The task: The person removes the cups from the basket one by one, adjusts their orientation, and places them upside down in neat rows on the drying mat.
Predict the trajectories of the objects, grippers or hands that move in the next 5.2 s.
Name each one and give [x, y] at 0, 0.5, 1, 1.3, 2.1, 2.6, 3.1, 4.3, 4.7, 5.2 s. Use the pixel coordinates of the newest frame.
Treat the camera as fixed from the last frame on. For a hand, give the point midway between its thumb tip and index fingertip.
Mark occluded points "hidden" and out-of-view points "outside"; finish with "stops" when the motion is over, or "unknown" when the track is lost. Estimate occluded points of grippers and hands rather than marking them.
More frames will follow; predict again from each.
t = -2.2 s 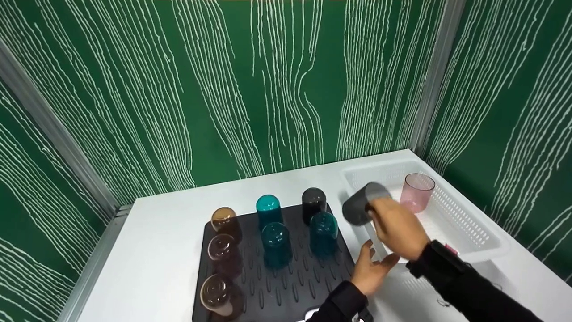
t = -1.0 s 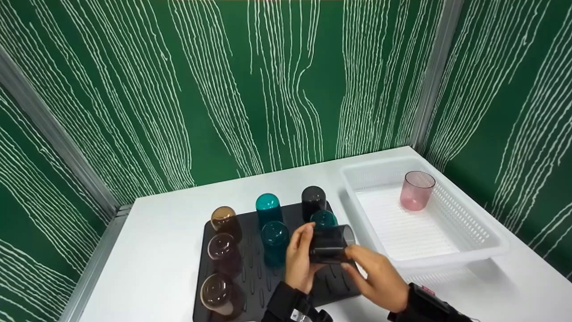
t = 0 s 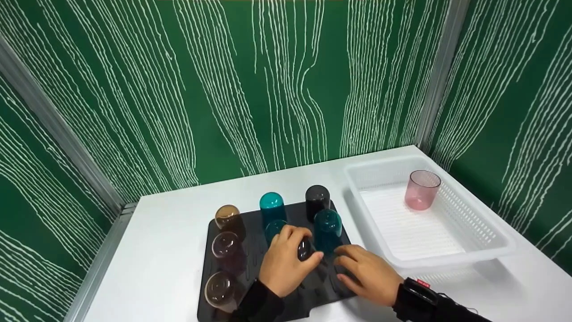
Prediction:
dark smoky gray cup: [302, 251] [295, 267] [293, 272] [293, 273] stops
left hand: [329, 242] [321, 262] [320, 268] [321, 268] [325, 264] [360, 252] [388, 253] [398, 240] [401, 240] [403, 242]
right hand: [347, 268] [348, 275] [350, 286] [350, 289] [345, 276] [360, 222] [395, 170] [426, 190] [425, 194] [422, 194]

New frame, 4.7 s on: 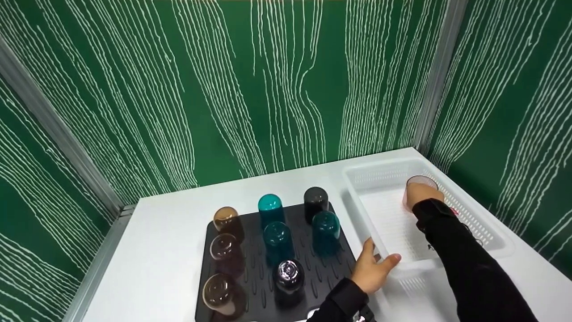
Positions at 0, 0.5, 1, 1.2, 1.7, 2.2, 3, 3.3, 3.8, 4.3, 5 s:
translucent pink cup: [418, 192] [413, 197] [395, 176] [392, 178] [373, 199] [356, 219] [336, 238] [331, 236] [328, 227] [333, 245] hidden
left hand: [399, 242] [401, 244] [402, 243] [401, 243] [392, 243] [360, 225] [331, 220] [326, 214] [335, 208] [357, 233] [364, 250]
right hand: [423, 196] [420, 196] [410, 174] [407, 180] [392, 205] [379, 226] [359, 251] [354, 253] [356, 277] [366, 291] [369, 294]

